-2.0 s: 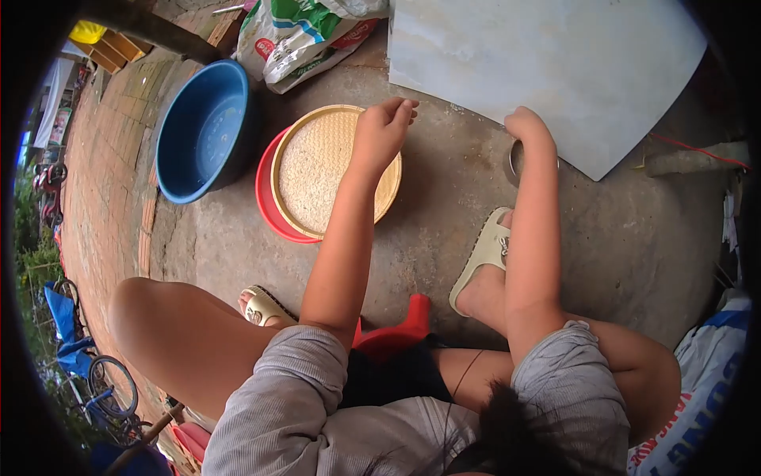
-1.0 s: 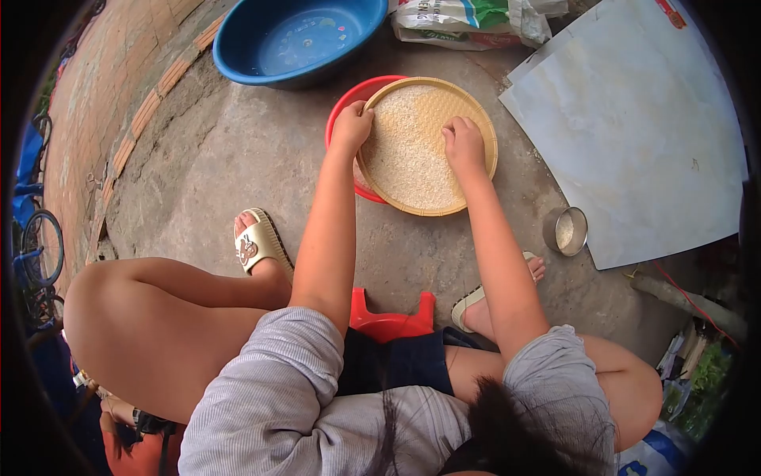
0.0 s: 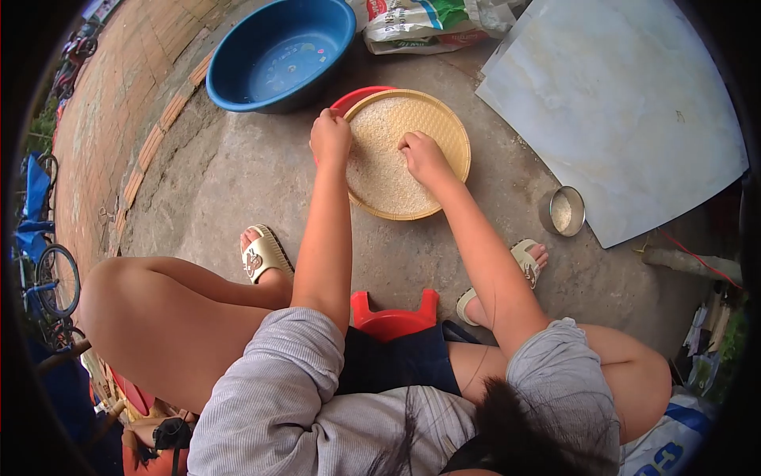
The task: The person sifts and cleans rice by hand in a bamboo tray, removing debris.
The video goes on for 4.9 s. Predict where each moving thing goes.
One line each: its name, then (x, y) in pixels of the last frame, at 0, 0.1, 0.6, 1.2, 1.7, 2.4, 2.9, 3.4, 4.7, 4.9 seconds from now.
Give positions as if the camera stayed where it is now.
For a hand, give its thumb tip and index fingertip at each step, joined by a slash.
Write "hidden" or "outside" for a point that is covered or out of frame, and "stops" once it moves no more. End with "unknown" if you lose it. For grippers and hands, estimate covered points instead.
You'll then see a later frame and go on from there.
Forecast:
left hand: (340, 116)/(339, 114) (350, 103)/(351, 100) (466, 64)/(490, 65) (567, 138)/(567, 116) (443, 53)/(440, 40) (313, 99)/(318, 97) (346, 129)/(344, 124) (364, 103)/(379, 98) (326, 116)/(343, 110) (348, 105)/(364, 97)
right hand: (409, 149)/(404, 146) (410, 138)/(407, 135) (494, 79)/(499, 68) (610, 174)/(603, 166) (582, 153)/(582, 162) (388, 129)/(373, 117) (407, 157)/(396, 148) (367, 117)/(363, 115) (362, 123)/(360, 120) (350, 120)/(350, 118)

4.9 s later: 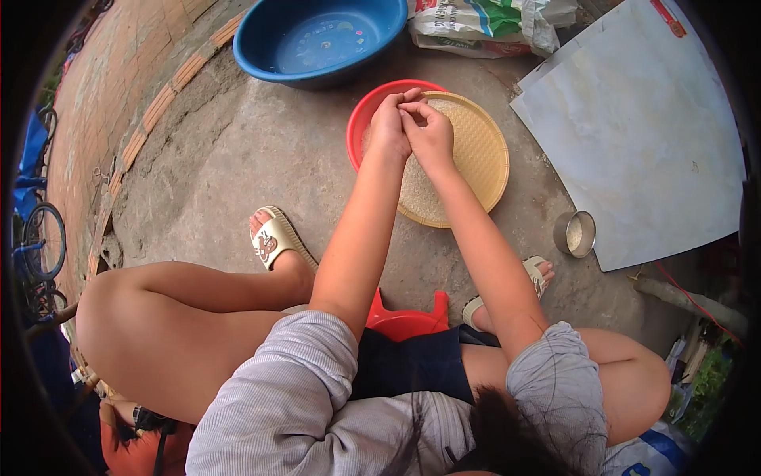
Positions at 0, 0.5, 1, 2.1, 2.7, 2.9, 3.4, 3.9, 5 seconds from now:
round woven bamboo tray of rice: (441, 159) (441, 159) (441, 159) (473, 146) (547, 82) (560, 86) outside outside outside
left hand: (397, 95)/(414, 91) (486, 80)/(495, 83) (517, 53)/(520, 50) (415, 100)/(408, 97) (449, 4)/(435, 9) (466, 8)/(451, 10) outside outside outside
right hand: (402, 113)/(401, 110) (486, 83)/(464, 73) (534, 123)/(530, 110) (535, 151)/(533, 154) (614, 87)/(600, 92) (618, 89)/(608, 96) outside outside outside

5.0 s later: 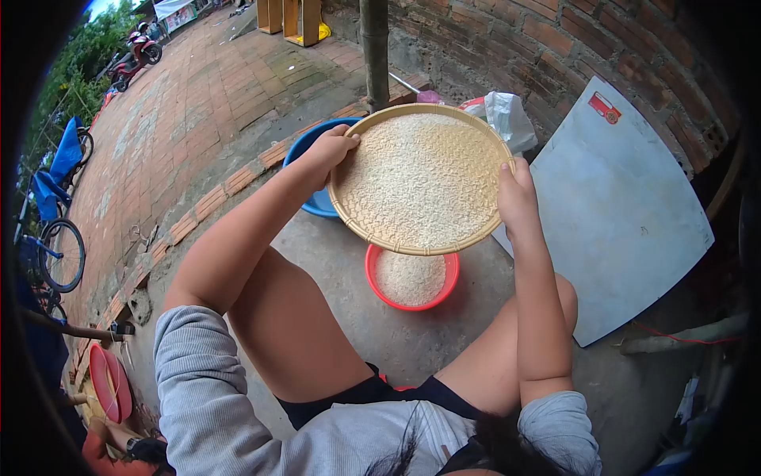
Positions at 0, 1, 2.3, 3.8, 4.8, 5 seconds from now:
round woven bamboo tray of rice: (422, 178) (421, 178) (422, 176) (423, 174) (570, 199) (602, 230)
left hand: (364, 141)/(367, 145) (385, 149)/(387, 140) (404, 202)/(407, 195) (395, 200)/(403, 195) (553, 184)/(557, 176) (563, 180)/(563, 176)
right hand: (509, 163)/(501, 162) (500, 155)/(489, 154) (504, 158)/(494, 154) (503, 160)/(491, 156) (610, 230)/(603, 220) (633, 266)/(629, 258)

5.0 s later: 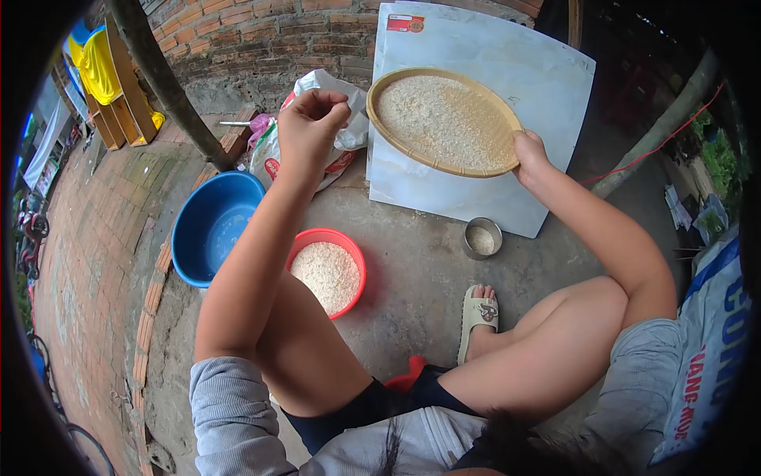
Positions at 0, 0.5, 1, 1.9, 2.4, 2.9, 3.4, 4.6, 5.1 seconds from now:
round woven bamboo tray of rice: (445, 123) (516, 148) (493, 158) (309, 217) (298, 270) (310, 278) (311, 277) (315, 291) (315, 291)
left hand: (347, 108)/(346, 104) (467, 220)/(464, 222) (434, 193)/(439, 196) (243, 202)/(253, 200) (255, 264)/(258, 268) (274, 280)/(276, 291) (276, 281)/(273, 281) (295, 269)/(293, 264) (297, 273)/(296, 271)
right hand: (511, 133)/(502, 130) (559, 167)/(555, 163) (542, 170)/(539, 165) (369, 159)/(365, 161) (339, 232)/(345, 235) (351, 245)/(358, 247) (329, 244)/(326, 237) (332, 259)/(325, 256) (331, 252)/(327, 249)

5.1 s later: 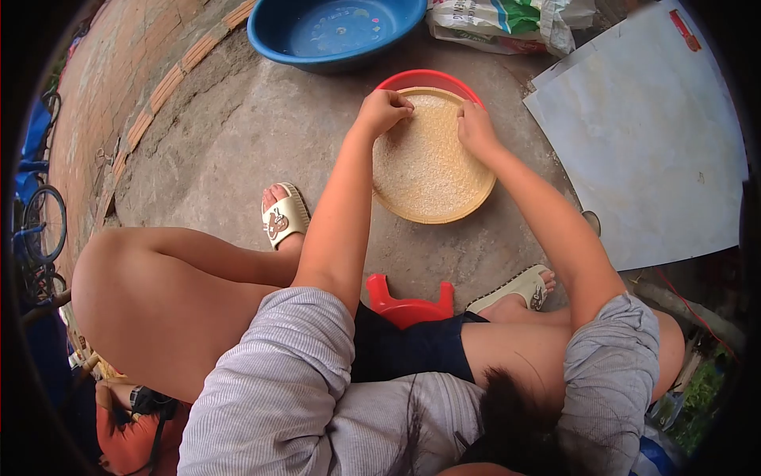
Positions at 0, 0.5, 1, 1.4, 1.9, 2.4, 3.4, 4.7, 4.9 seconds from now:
left hand: (409, 111)/(408, 108) (406, 70)/(415, 76) (369, 57)/(376, 67) (372, 65)/(380, 75) (382, 71)/(394, 83) (375, 69)/(383, 77) (384, 84)/(391, 93) (383, 96)/(373, 105) (389, 98)/(376, 107)
right hand: (463, 119)/(461, 113) (422, 88)/(414, 82) (393, 123)/(385, 109) (390, 115)/(384, 105) (401, 81)/(400, 78) (421, 93)/(413, 89) (423, 107)/(420, 105) (426, 103)/(416, 95) (428, 107)/(419, 99)

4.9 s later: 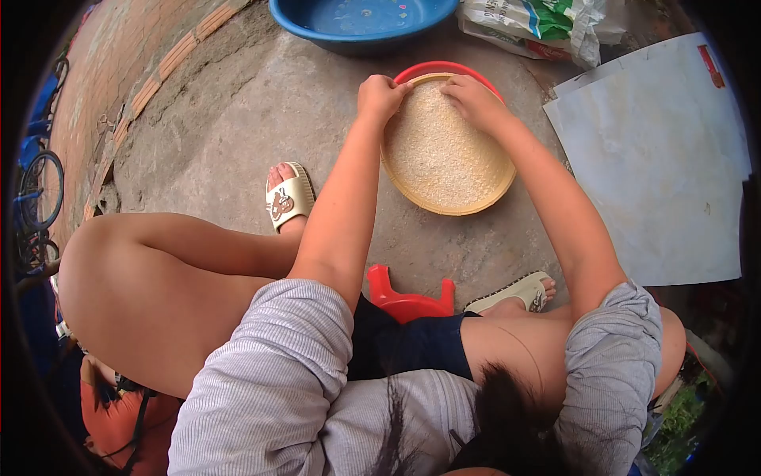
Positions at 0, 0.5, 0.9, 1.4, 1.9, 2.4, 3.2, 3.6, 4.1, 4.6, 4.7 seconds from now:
left hand: (413, 86)/(398, 94) (410, 84)/(396, 94) (405, 83)/(392, 95) (405, 83)/(393, 93) (369, 61)/(381, 70) (442, 53)/(459, 57) (403, 91)/(386, 97) (401, 94)/(386, 102) (400, 91)/(384, 97) (432, 43)/(445, 53) (430, 42)/(442, 52)
right hand: (452, 100)/(443, 91) (456, 108)/(454, 103) (453, 104)/(442, 93) (459, 116)/(454, 111) (504, 90)/(502, 86) (481, 70)/(476, 60) (476, 112)/(476, 109) (486, 112)/(482, 107) (499, 92)/(498, 89) (452, 61)/(448, 56) (467, 57)/(460, 56)

